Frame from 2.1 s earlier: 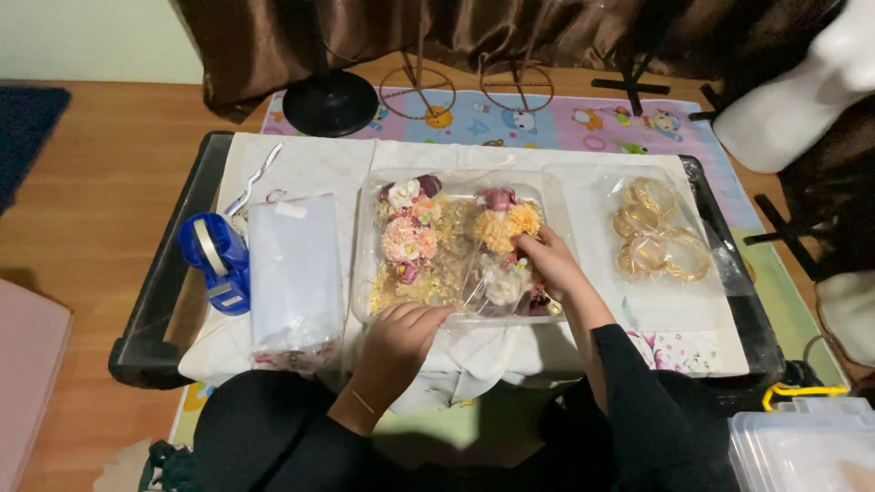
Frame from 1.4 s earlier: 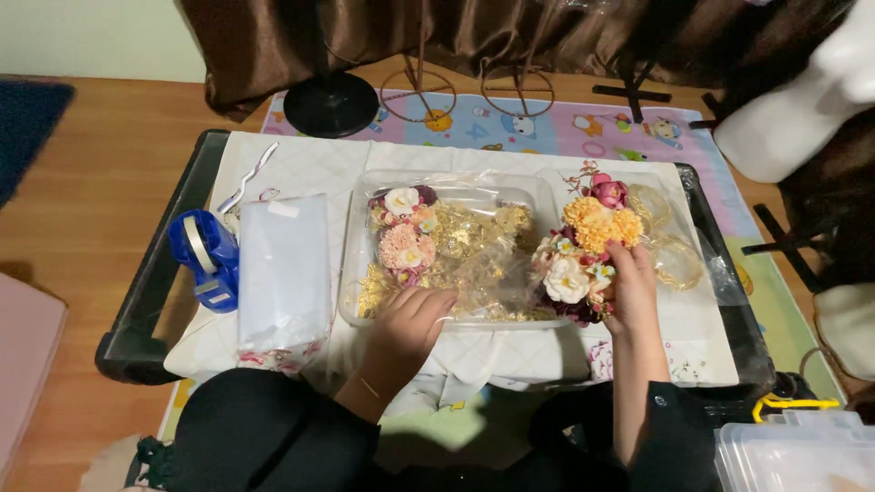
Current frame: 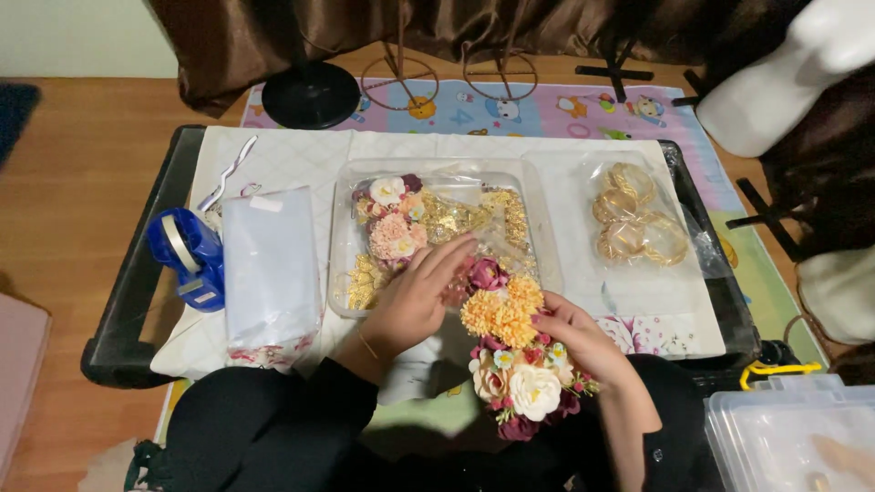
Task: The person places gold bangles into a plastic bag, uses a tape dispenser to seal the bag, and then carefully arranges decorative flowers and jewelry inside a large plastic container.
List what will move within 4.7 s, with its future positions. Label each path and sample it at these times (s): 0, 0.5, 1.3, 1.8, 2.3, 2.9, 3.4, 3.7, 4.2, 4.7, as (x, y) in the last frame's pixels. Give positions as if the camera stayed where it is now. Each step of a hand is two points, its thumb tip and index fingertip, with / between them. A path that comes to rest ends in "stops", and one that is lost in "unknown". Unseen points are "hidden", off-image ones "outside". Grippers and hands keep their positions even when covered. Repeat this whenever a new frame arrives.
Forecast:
orange and white flower arrangement: (520, 347) (483, 306) (470, 255) (455, 233) (449, 218) (443, 206) (440, 205) (436, 199) (448, 233) (448, 233)
clear plastic bag: (440, 239) (433, 240) (436, 254) (433, 255) (429, 249) (425, 247) (421, 246) (423, 251) (422, 254) (427, 261)
left hand: (438, 296)/(476, 239) (456, 305)/(497, 270) (468, 332)/(508, 289) (491, 356)/(524, 314) (490, 353)/(513, 310) (486, 356)/(513, 327) (481, 358)/(503, 332) (477, 371)/(492, 373) (462, 362)/(481, 337) (378, 322)/(412, 312)
right hand: (538, 318)/(522, 298) (508, 279)/(500, 279) (493, 264)/(495, 251) (468, 240)/(475, 213) (448, 241)/(459, 214) (448, 244)/(442, 206) (444, 259)/(440, 226) (442, 257)/(436, 213) (463, 327)/(454, 269) (538, 279)/(516, 272)

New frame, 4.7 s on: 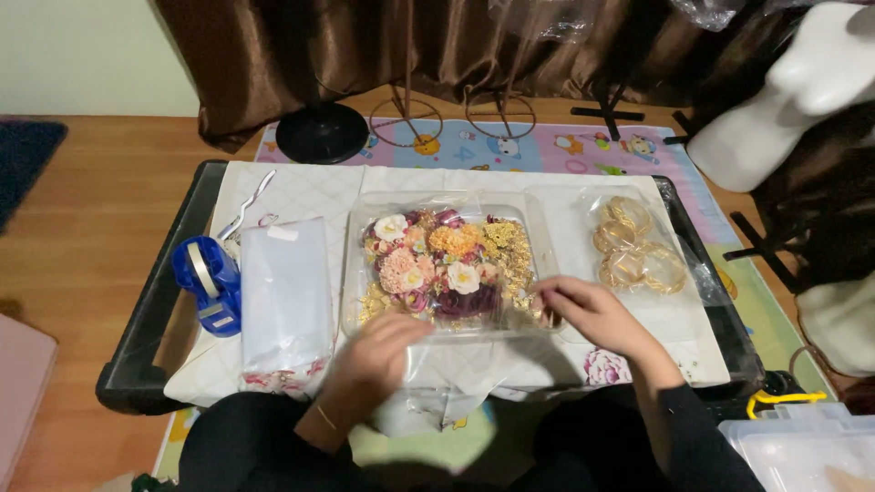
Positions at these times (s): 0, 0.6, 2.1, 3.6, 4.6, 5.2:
orange and white flower arrangement: (462, 264) (461, 263) (486, 261) (466, 282) (470, 282) (473, 243)
pink and white flower arrangement: (402, 261) (407, 256) (409, 286) (408, 283) (410, 281) (419, 241)
clear plastic bag: (444, 287) (445, 289) (452, 231) (439, 331) (440, 326) (447, 289)
left hand: (398, 343)/(429, 334) (384, 326)/(414, 289) (374, 164)/(382, 159) (402, 303)/(387, 278) (419, 313)/(377, 272) (415, 279)/(377, 234)
right hand: (549, 308)/(527, 300) (512, 311)/(477, 269) (556, 161)/(553, 158) (489, 289)/(499, 285) (491, 304)/(498, 269) (489, 269)/(500, 235)

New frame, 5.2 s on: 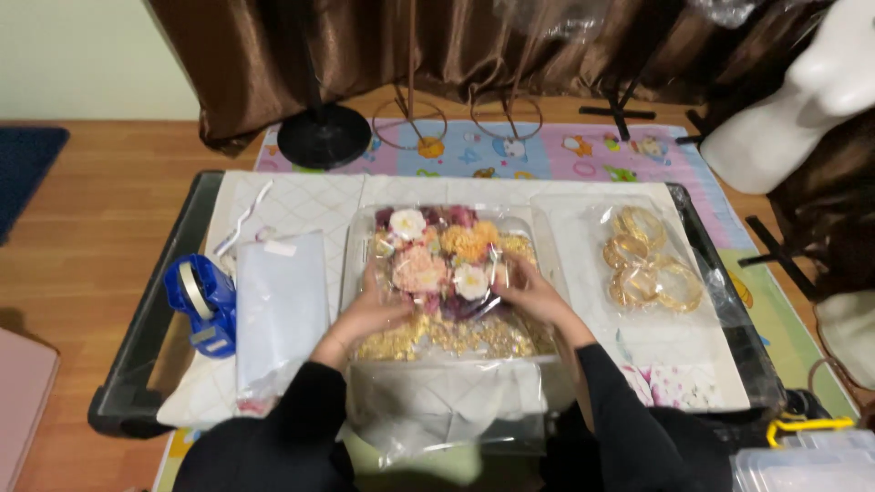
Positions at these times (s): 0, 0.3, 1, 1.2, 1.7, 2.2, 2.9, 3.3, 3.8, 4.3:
orange and white flower arrangement: (470, 262) (466, 273) (467, 275) (465, 275) (467, 271) (473, 262) (478, 235) (476, 222) (480, 209) (477, 213)
pink and white flower arrangement: (414, 260) (411, 270) (410, 270) (407, 268) (407, 266) (411, 257) (415, 238) (419, 226) (420, 214) (414, 217)
clear plastic bag: (444, 312) (441, 317) (442, 318) (439, 316) (440, 313) (445, 297) (447, 265) (447, 252) (448, 224) (443, 221)
left hand: (411, 302)/(370, 254) (416, 324)/(370, 269) (396, 315)/(361, 277) (379, 308)/(349, 277) (377, 309)/(358, 292) (387, 299)/(378, 275) (381, 249)/(374, 230) (385, 233)/(378, 211) (396, 219)/(379, 183) (390, 220)/(372, 177)
right hand: (487, 289)/(498, 253) (496, 317)/(510, 300) (510, 307)/(509, 316) (509, 310)/(509, 317) (513, 310)/(509, 311) (519, 292)/(513, 283) (522, 241)/(520, 225) (517, 228)/(517, 205) (507, 209)/(511, 194) (499, 207)/(501, 199)

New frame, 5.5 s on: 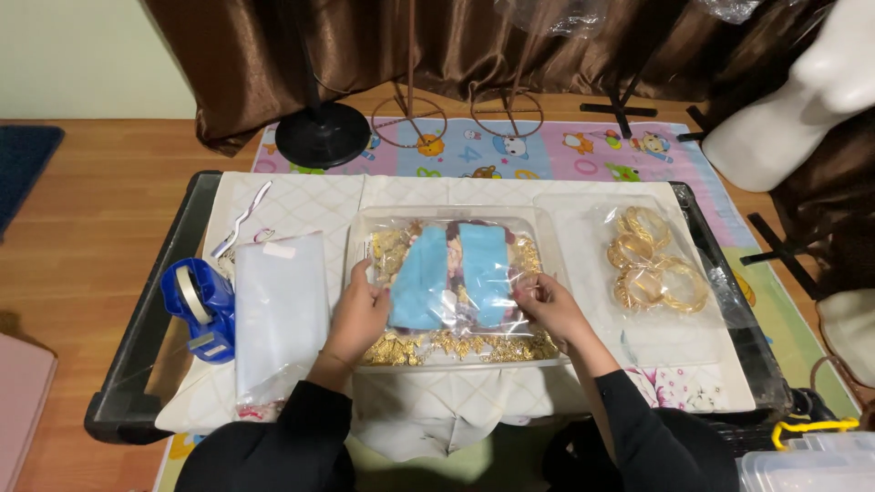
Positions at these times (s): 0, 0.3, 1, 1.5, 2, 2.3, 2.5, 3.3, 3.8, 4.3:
orange and white flower arrangement: (485, 273) (485, 280) (488, 284) (482, 264) (482, 268) (483, 269) (477, 269) (471, 251) (467, 256) (477, 286)
pink and white flower arrangement: (421, 277) (421, 284) (429, 293) (422, 267) (423, 277) (424, 266) (417, 267) (407, 251) (405, 259) (416, 297)
clear plastic bag: (450, 277) (450, 284) (454, 290) (451, 268) (451, 275) (452, 273) (446, 271) (439, 258) (436, 265) (447, 286)
left hand: (383, 293)/(366, 262) (370, 309)/(372, 284) (416, 332)/(401, 332) (410, 306)/(396, 285) (390, 322)/(398, 306) (454, 346)/(480, 290) (439, 321)/(477, 288) (415, 300)/(449, 276) (421, 284)/(446, 262) (423, 283)/(444, 247)
right hand: (516, 295)/(518, 288) (521, 304)/(523, 295) (517, 322)/(523, 319) (503, 303)/(506, 289) (521, 316)/(517, 312) (526, 312)/(520, 310) (526, 309)/(518, 306) (481, 312)/(462, 278) (507, 284)/(470, 268) (513, 262)/(493, 255)

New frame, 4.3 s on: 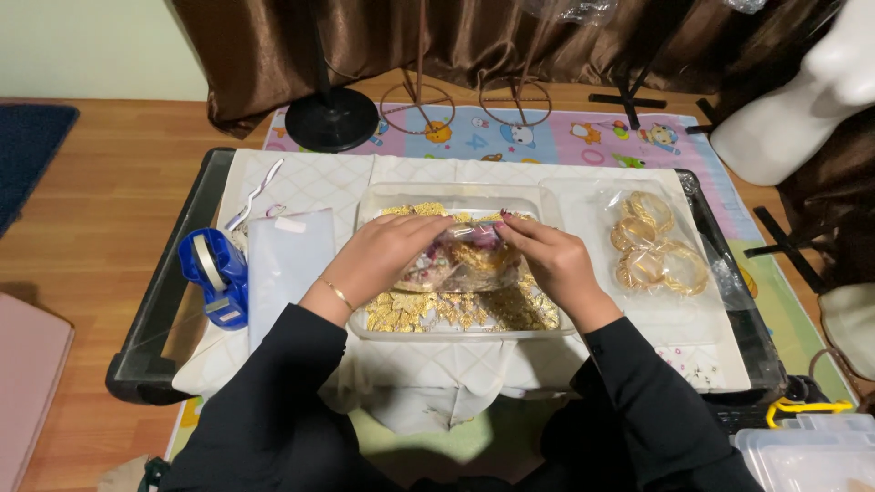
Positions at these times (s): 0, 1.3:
left hand: (428, 253)/(450, 218) (369, 233)/(375, 228)

